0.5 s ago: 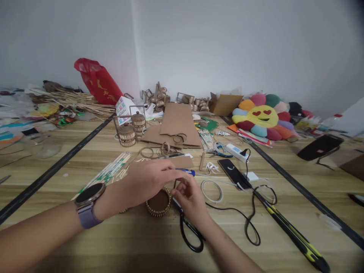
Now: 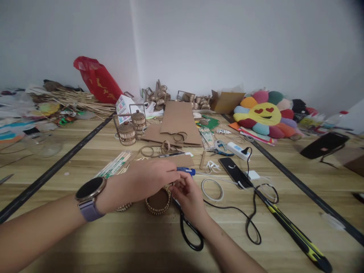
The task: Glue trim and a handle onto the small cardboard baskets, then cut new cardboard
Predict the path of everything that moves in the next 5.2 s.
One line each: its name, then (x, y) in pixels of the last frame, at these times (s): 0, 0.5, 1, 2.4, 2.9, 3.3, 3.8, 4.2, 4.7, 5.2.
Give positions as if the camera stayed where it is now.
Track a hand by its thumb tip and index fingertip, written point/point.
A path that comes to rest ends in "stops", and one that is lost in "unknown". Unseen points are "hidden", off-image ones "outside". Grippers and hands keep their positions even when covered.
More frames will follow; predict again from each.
blue hot glue gun: (187, 171) (187, 171) (187, 171) (187, 171) (187, 174) (202, 168) (218, 175) (233, 170) (227, 171) (222, 173)
narrow cardboard strip: hidden (168, 172) (159, 173) hidden hidden hidden hidden (172, 164) (173, 172) (172, 171)
left hand: (168, 180)/(177, 185) (168, 173)/(177, 170) (143, 180)/(148, 176) (176, 173)/(168, 180) unknown
right hand: (167, 187)/(171, 177) (172, 183)/(169, 184) (174, 181)/(172, 184) (195, 173)/(198, 181) (189, 180)/(192, 183) (200, 172)/(201, 170) (207, 180)/(204, 178) (204, 185)/(199, 186) (201, 186)/(196, 195) (198, 187)/(194, 199)

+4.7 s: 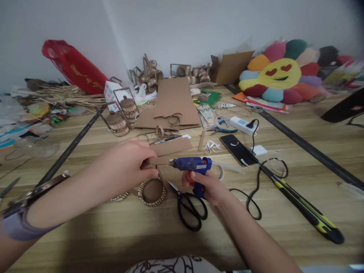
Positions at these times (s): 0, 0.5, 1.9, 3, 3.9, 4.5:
left hand: (154, 169)/(149, 171) (154, 169)/(146, 170) (153, 170)/(142, 170) (151, 169)/(144, 171) (147, 168)/(140, 172) (149, 170)/(139, 172)
right hand: (190, 173)/(188, 182) (186, 176)/(186, 186) (183, 177)/(189, 183) (182, 176)/(184, 181) (182, 178)/(185, 180) (184, 176)/(181, 180)

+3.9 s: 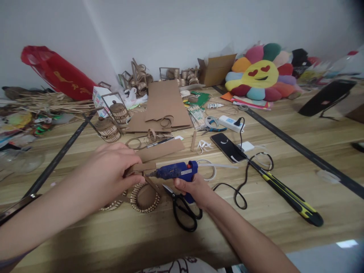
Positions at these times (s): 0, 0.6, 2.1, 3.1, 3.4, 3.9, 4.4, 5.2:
blue hot glue gun: (179, 172) (183, 170) (180, 171) (181, 175) (181, 175) (189, 157) (171, 161) (174, 165)
narrow cardboard strip: (144, 167) (143, 167) (143, 169) (143, 167) (143, 167) (145, 165) (149, 166) (152, 164)
left hand: (138, 173)/(130, 178) (140, 175)/(130, 178) (140, 177)/(130, 181) (141, 174)/(129, 179) (140, 173)/(128, 179) (143, 174)/(135, 176) (146, 175)/(136, 178) (146, 174)/(138, 176)
right hand: (172, 180)/(177, 182) (175, 178)/(174, 182) (176, 177)/(179, 184) (177, 181)/(180, 186) (177, 181)/(178, 186) (182, 160)/(183, 167) (189, 156)/(195, 169) (176, 172)/(178, 167)

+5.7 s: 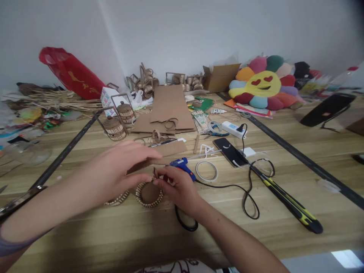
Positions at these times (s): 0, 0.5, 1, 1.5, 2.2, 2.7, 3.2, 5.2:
blue hot glue gun: (181, 165) (181, 165) (181, 165) (181, 165) (181, 165) (181, 165) (179, 165) (180, 182)
narrow cardboard strip: (158, 162) (160, 172) (161, 173) (160, 174) hidden hidden hidden hidden
left hand: (154, 171)/(160, 161) (155, 169)/(160, 178) (153, 168)/(157, 180) unknown
right hand: (154, 179)/(152, 178) (154, 179)/(152, 179) (152, 180)/(153, 182) (152, 184)/(153, 169) (152, 184)/(154, 180) (151, 183)/(154, 180) (185, 171)/(189, 171) (184, 178)/(182, 193)

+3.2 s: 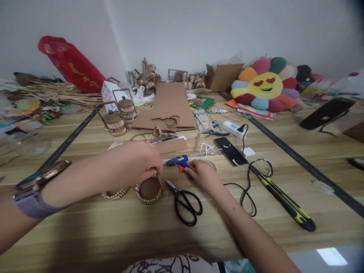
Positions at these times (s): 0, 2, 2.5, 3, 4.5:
blue hot glue gun: (180, 162) (182, 178) stops
right hand: (186, 168)/(189, 169) (185, 175)/(183, 189) (184, 174)/(183, 191) (184, 175)/(184, 193) (184, 178)/(185, 194)

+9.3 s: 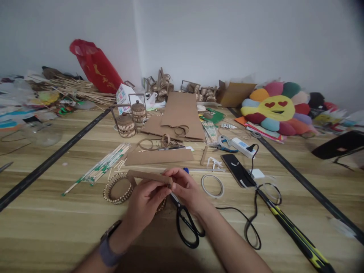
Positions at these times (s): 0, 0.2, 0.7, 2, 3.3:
right hand: (171, 185)/(167, 176) (170, 184)/(165, 176) (177, 180)/(171, 180) (166, 191)/(168, 190) (166, 190)/(168, 186)

